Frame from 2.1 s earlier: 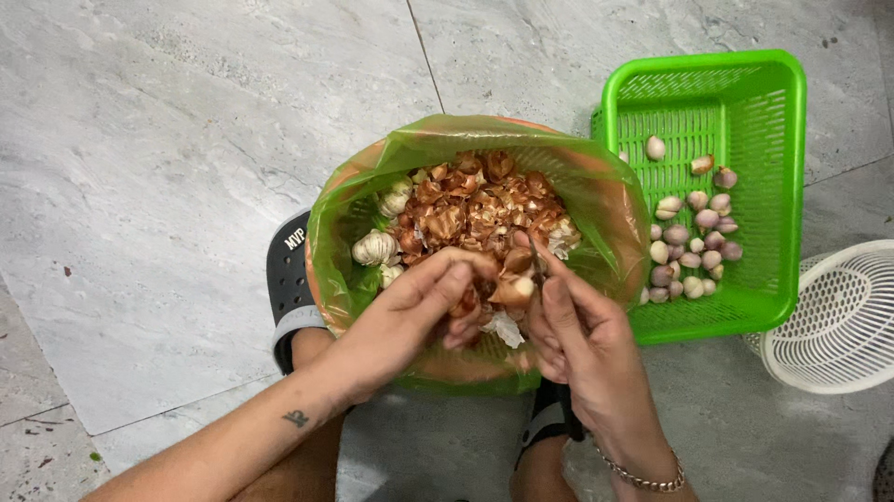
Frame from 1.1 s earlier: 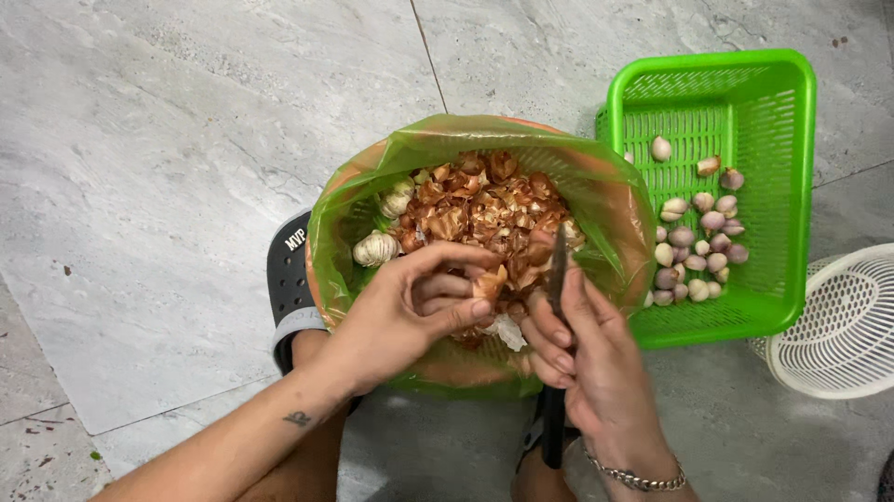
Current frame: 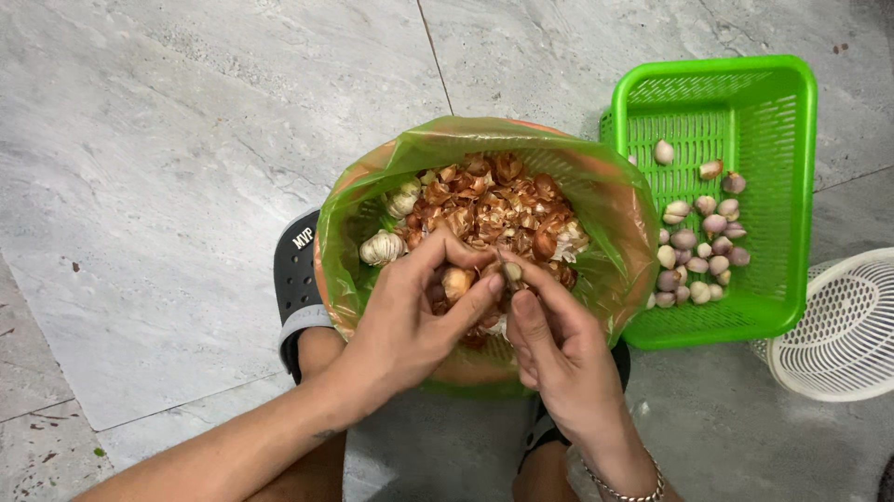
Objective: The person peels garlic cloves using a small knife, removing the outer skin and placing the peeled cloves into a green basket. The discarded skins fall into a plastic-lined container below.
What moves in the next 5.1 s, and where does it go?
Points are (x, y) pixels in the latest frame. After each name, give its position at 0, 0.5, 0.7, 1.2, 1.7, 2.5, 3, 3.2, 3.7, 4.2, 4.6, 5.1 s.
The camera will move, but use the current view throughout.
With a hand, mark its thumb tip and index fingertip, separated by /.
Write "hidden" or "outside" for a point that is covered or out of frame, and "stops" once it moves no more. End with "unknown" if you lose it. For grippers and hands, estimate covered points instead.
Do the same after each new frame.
small black-handled knife: (531, 335) (528, 335) (524, 330) (527, 340) (532, 356) (535, 365) (566, 347) (549, 332) (573, 331) (557, 347) stops
small pale garlic clove: (493, 273) (494, 277) (491, 275) (486, 276) (488, 273) (490, 282) (476, 276) (474, 278) (492, 287) (486, 282) (483, 285) (480, 288)
plump orange-skinned garlic clove: (455, 283) (454, 288) (451, 284) (440, 282) (435, 276) (439, 283) (439, 278) (437, 277) (443, 290) (435, 289) stops
left hand: (497, 281)/(482, 278) (499, 291)/(480, 285) (493, 286)/(476, 282) (486, 288)/(473, 286) (477, 284)/(474, 271) (478, 293)/(482, 273) (471, 290)/(487, 261) (473, 295)/(482, 258) (481, 296)/(499, 270) (474, 285)/(480, 290) stops
right hand: (519, 300)/(497, 260) (518, 301)/(496, 281) (516, 295)/(495, 286) (515, 305)/(500, 291) (521, 295)/(510, 291) (530, 311)/(511, 297) (559, 289)/(541, 261) (541, 302)/(524, 255) (531, 321)/(519, 273) (519, 338)/(508, 272) (517, 338)/(500, 287) (522, 338)/(499, 290)

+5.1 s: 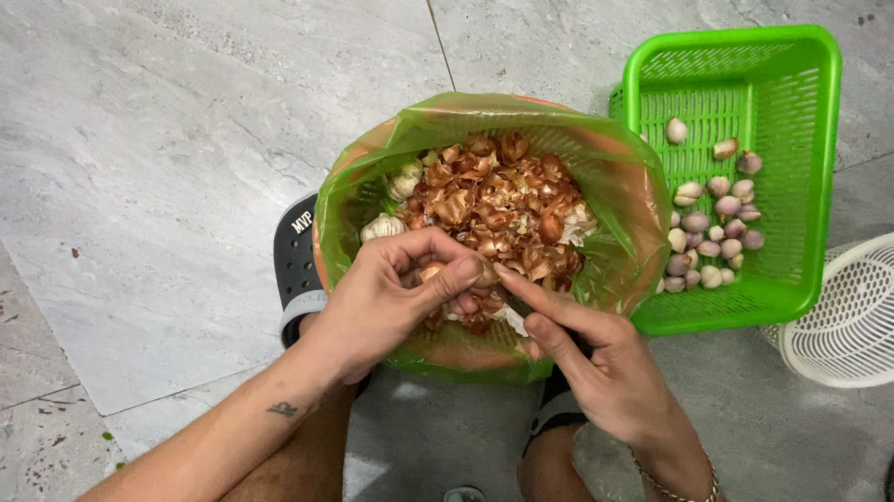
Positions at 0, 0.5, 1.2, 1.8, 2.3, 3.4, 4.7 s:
left hand: (475, 268)/(480, 275) (475, 268)/(481, 282) (476, 267)/(483, 284) (478, 263)/(471, 281) (485, 274)/(478, 272) (492, 298)/(481, 280) (486, 286)/(494, 250)
right hand: (527, 323)/(503, 273) (522, 330)/(502, 269) (531, 322)/(497, 271) (524, 322)/(500, 267) (526, 318)/(501, 267) (527, 323)/(498, 276) (537, 312)/(523, 238)

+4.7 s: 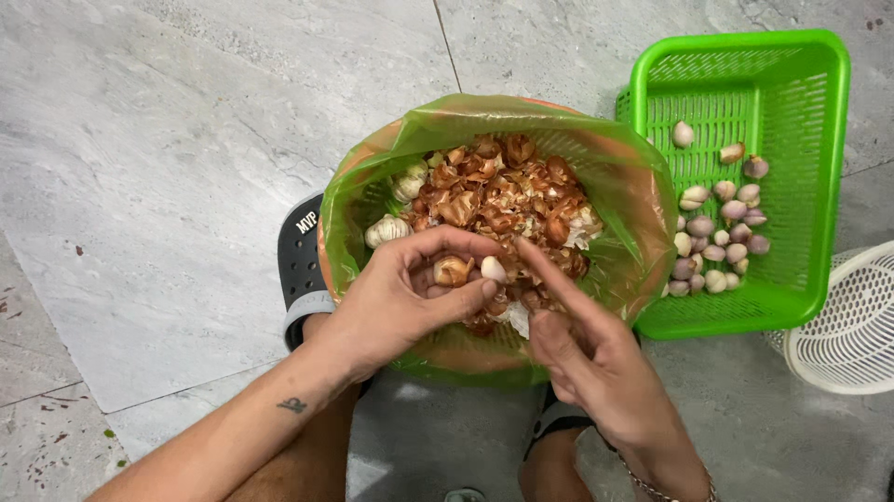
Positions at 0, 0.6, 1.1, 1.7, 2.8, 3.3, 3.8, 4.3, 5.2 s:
small black-handled knife: (567, 335) (560, 340) (562, 364) (591, 333) (575, 343) (589, 333) (580, 332) (660, 337) (577, 341)
small pale garlic clove: (493, 269) (491, 268) (489, 270) (494, 272) (492, 275) (500, 274) (524, 288) hidden hidden
plump orange-skinned garlic clove: (450, 271) (447, 266) (446, 268) (449, 269) (450, 272) (452, 274) (466, 284) (487, 269) (490, 258)
left hand: (492, 290)/(500, 254) (494, 283)/(495, 249) (490, 283)/(492, 246) (480, 277)/(499, 254) (481, 280)/(499, 255) (493, 291)/(508, 255) (496, 312)/(529, 275) (490, 288)/(507, 257) (471, 263)/(483, 240)
right hand: (544, 317)/(530, 242) (537, 311)/(516, 258) (551, 307)/(522, 255) (553, 300)/(524, 271) (528, 325)/(509, 271) (556, 300)/(535, 259) (532, 296)/(520, 281) (745, 257)/(668, 222) (536, 322)/(515, 262)

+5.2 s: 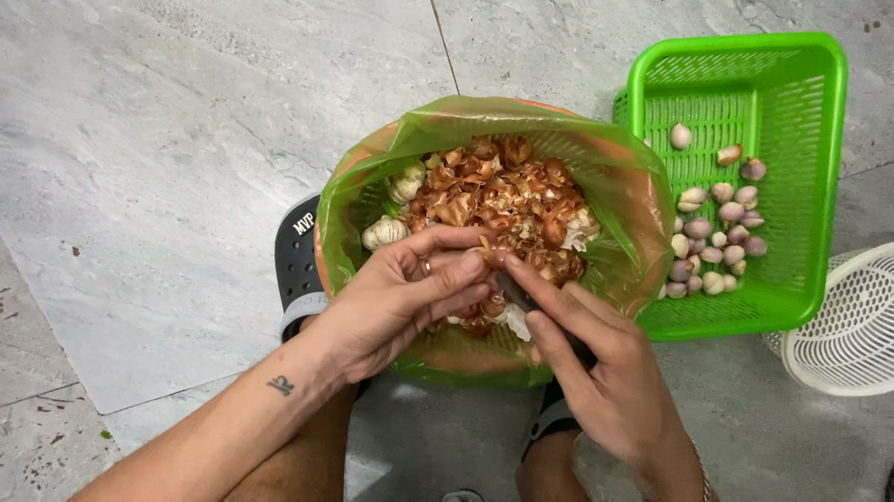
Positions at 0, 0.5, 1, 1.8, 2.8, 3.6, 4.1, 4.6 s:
plump orange-skinned garlic clove: (486, 261) (484, 269) (484, 268) (484, 269) (486, 275) (492, 270) (490, 284) (489, 276)
left hand: (467, 265)/(479, 242) (466, 265)/(476, 245) (466, 270)/(472, 251) (469, 278)/(469, 257) (474, 285)/(474, 269) (492, 294)/(484, 265) (493, 301)/(494, 278) (488, 295)/(491, 265)
right hand: (532, 325)/(511, 265) (520, 329)/(497, 272) (523, 330)/(499, 277) (520, 334)/(504, 281) (521, 325)/(502, 272) (531, 316)/(524, 248) (527, 316)/(508, 267) (538, 316)/(540, 246)

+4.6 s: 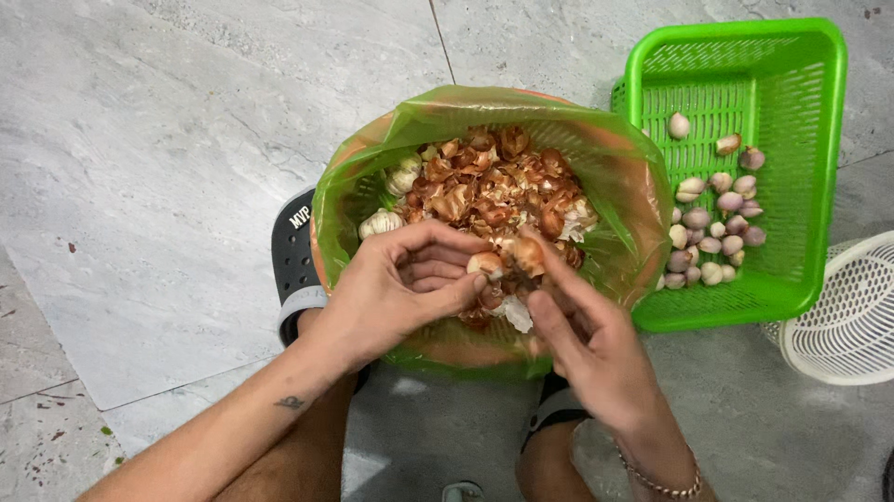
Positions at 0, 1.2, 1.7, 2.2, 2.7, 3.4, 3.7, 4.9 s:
small black-handled knife: (570, 326) (566, 329) (563, 334) (551, 347) (559, 335) (559, 332) (552, 354) (562, 335)
left hand: (484, 285)/(487, 255) (484, 285)/(488, 251) (490, 296)/(467, 275) (487, 299)/(472, 277) (488, 292)/(456, 274) (489, 300)/(452, 283) (489, 301)/(468, 268) (482, 287)/(467, 266)
right hand: (535, 305)/(537, 236) (535, 313)/(535, 254) (524, 316)/(512, 267) (534, 304)/(508, 258) (515, 312)/(505, 251) (520, 307)/(503, 258) (535, 301)/(505, 258) (514, 316)/(501, 253)

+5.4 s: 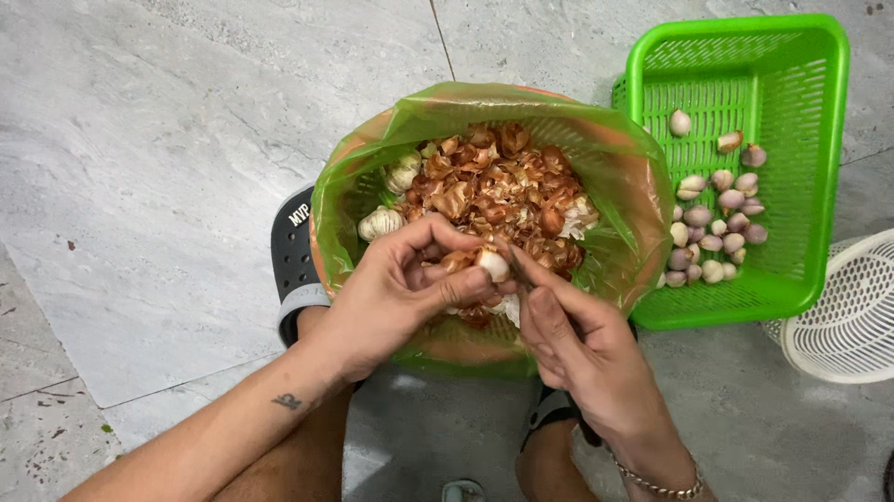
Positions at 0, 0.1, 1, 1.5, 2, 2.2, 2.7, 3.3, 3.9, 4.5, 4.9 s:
small black-handled knife: (553, 344) (559, 328) (558, 348) (555, 326) (545, 342) (548, 344) (556, 321) (557, 345) (570, 329) (557, 323) (560, 322)
plump orange-skinned garlic clove: (492, 265) (489, 258) (493, 261) (490, 262) (481, 259) (483, 250) (489, 257) (481, 255) (457, 246) (489, 259) (491, 262)
left hand: (482, 282)/(471, 258) (480, 277)/(467, 256) (481, 279)/(490, 242) (479, 275)/(489, 239) (493, 285)/(485, 237) (491, 276)/(482, 226) (487, 284)/(476, 247) (479, 278)/(479, 218) (460, 254)/(477, 227) (487, 283)/(472, 258) (489, 283)/(470, 267)
right hand: (533, 303)/(507, 246) (526, 308)/(511, 241) (541, 297)/(521, 243) (526, 306)/(507, 248) (520, 302)/(505, 247) (527, 300)/(514, 243) (515, 305)/(506, 238) (534, 290)/(519, 234) (555, 274)/(547, 226) (521, 309)/(516, 234) (529, 307)/(510, 245)

